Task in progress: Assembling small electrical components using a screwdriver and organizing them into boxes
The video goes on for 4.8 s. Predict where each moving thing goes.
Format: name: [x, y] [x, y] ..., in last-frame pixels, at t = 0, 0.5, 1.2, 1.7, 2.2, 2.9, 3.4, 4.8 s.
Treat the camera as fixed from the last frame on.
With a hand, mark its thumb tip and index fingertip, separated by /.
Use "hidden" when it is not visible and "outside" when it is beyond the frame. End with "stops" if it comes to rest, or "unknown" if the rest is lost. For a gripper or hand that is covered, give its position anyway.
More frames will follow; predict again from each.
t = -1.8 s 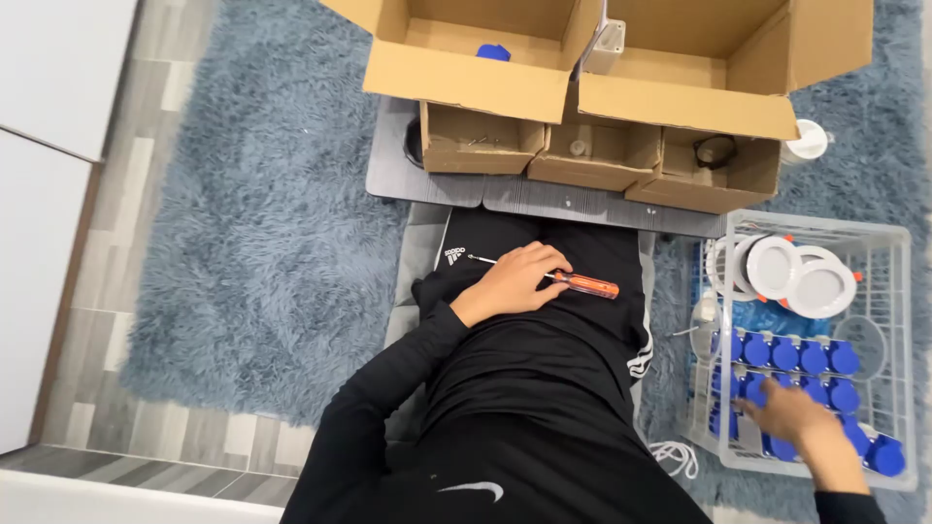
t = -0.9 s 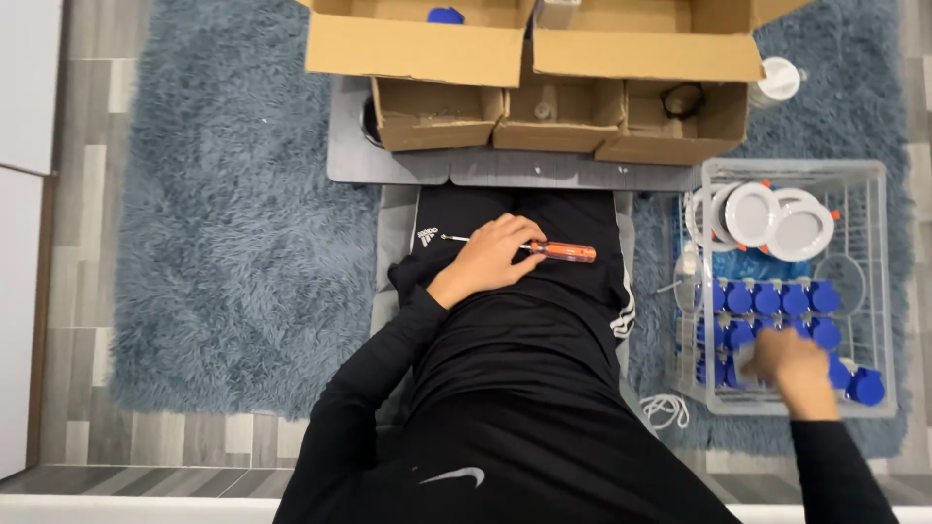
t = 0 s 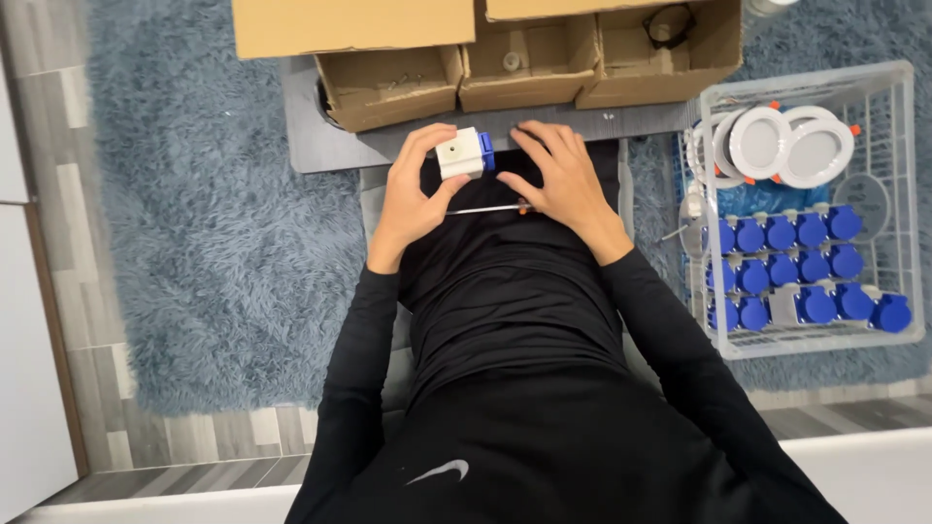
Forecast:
left hand: [469, 173]/[454, 133] [474, 167]/[469, 130] [460, 154]/[466, 136] [479, 150]/[457, 134] [467, 155]/[464, 139] [463, 158]/[468, 139] [464, 163]/[467, 137] [526, 78]/[504, 79]
right hand: [501, 173]/[512, 134] [531, 158]/[542, 136] [468, 173]/[478, 125] [471, 174]/[480, 127] stops

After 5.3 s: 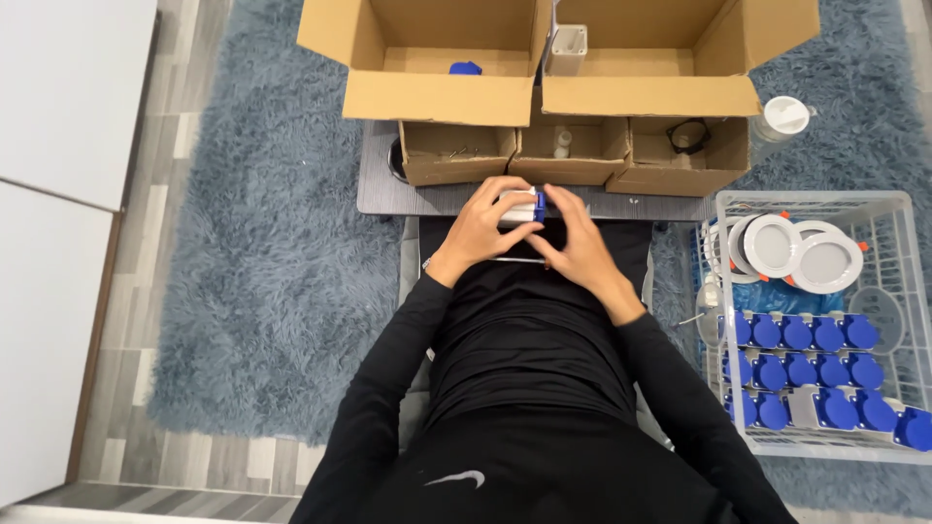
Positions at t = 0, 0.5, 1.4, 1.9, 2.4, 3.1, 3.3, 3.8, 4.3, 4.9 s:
orange-handled screwdriver: [543, 262] [548, 263] [626, 231] [624, 237] [620, 234] [620, 233] [618, 238] [618, 236] [624, 233] [639, 230]
right hand: [530, 235]/[545, 187] [568, 276]/[564, 258] [664, 234]/[662, 230] [668, 230]/[654, 231] [638, 251]/[647, 232] [649, 238]/[654, 217] [658, 226]/[645, 223] [658, 222]/[643, 229] [662, 233]/[658, 228] [677, 235]/[675, 229]

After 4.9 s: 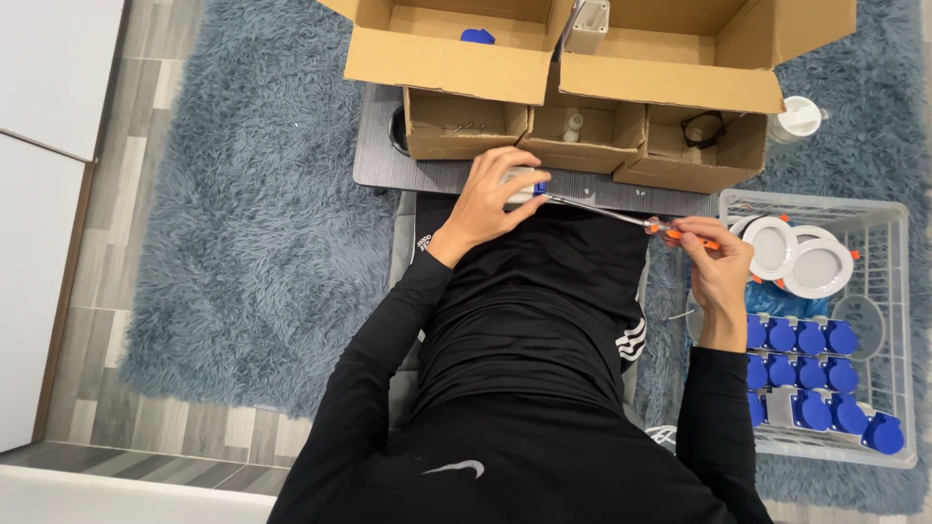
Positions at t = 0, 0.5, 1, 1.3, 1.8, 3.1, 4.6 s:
orange-handled screwdriver: [647, 224] [652, 220] [648, 212] [644, 216] [636, 222] [625, 229] [626, 227]
left hand: [547, 197]/[547, 177] [486, 119]/[484, 111] [533, 208]/[537, 165] [526, 208]/[539, 174] [531, 216]/[537, 196] [540, 200]/[541, 189] [530, 206]/[536, 191]
right hand: [684, 233]/[683, 227] [689, 232]/[687, 224] [685, 231]/[684, 210] [695, 225]/[686, 212] [685, 227]/[677, 217] [667, 223]/[650, 223] [656, 231]/[659, 219]

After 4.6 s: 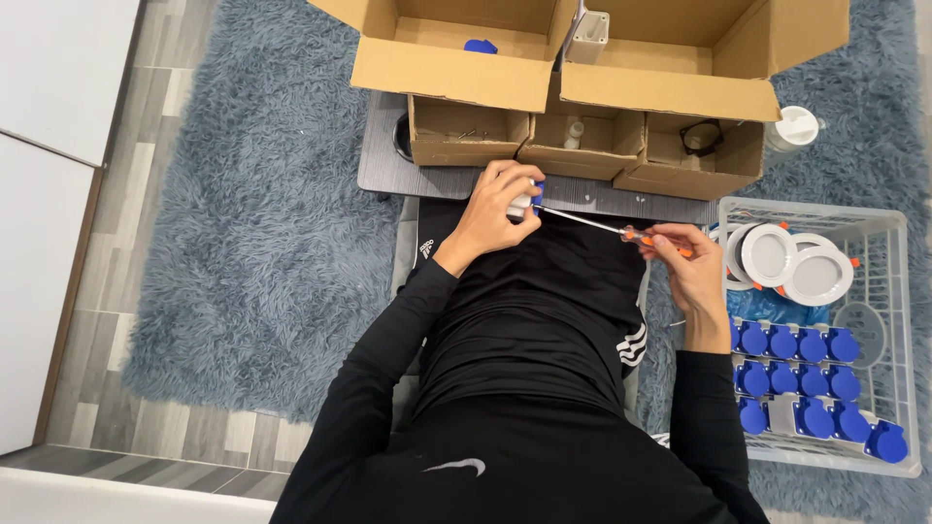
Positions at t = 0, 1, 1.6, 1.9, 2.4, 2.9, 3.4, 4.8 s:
right hand: [655, 236]/[657, 225] [667, 220]/[653, 219] [669, 220]/[655, 221] [662, 233]/[668, 219] [662, 229]/[661, 219] [665, 226]/[656, 223] stops

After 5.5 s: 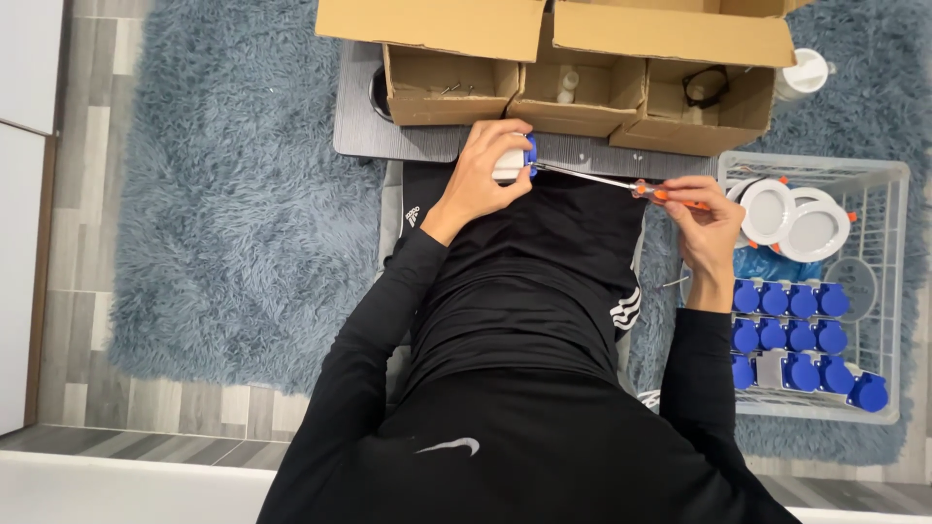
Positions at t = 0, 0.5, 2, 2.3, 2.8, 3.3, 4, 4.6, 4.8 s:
orange-handled screwdriver: [636, 188] [643, 186] [646, 172] [643, 178] [632, 185] [624, 193] stops
left hand: [529, 169]/[531, 148] [534, 160]/[540, 152] [531, 171]/[532, 129] [529, 181]/[530, 151] [527, 167]/[530, 151] [528, 169]/[532, 156] stops
right hand: [666, 198]/[671, 191] [677, 197]/[679, 189] [697, 183]/[690, 168] [701, 183]/[690, 173] [684, 184]/[676, 184] [678, 186]/[660, 186] [667, 185]/[654, 179] [666, 187]/[648, 185] [659, 192]/[655, 181]

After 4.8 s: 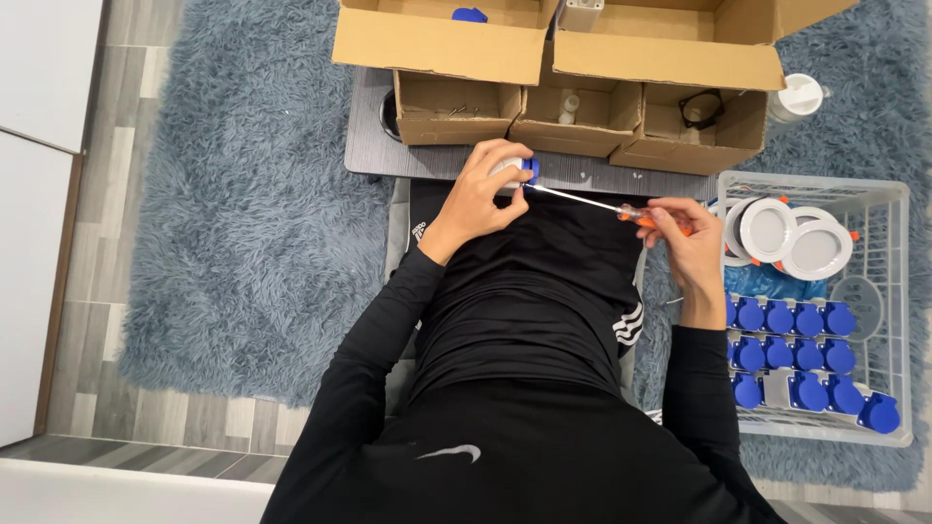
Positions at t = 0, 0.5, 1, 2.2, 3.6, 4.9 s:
orange-handled screwdriver: [620, 211] [620, 212] [621, 213] [635, 209] [643, 193] [628, 206]
left hand: [519, 187]/[529, 178] [520, 188]/[527, 179] [521, 188]/[528, 179] [530, 186]/[532, 173] [525, 191]/[525, 144] [530, 191]/[530, 176]
right hand: [656, 208]/[653, 198] [658, 204]/[653, 198] [658, 206]/[651, 201] [664, 217]/[667, 207] [674, 213]/[678, 195] [684, 204]/[674, 198]

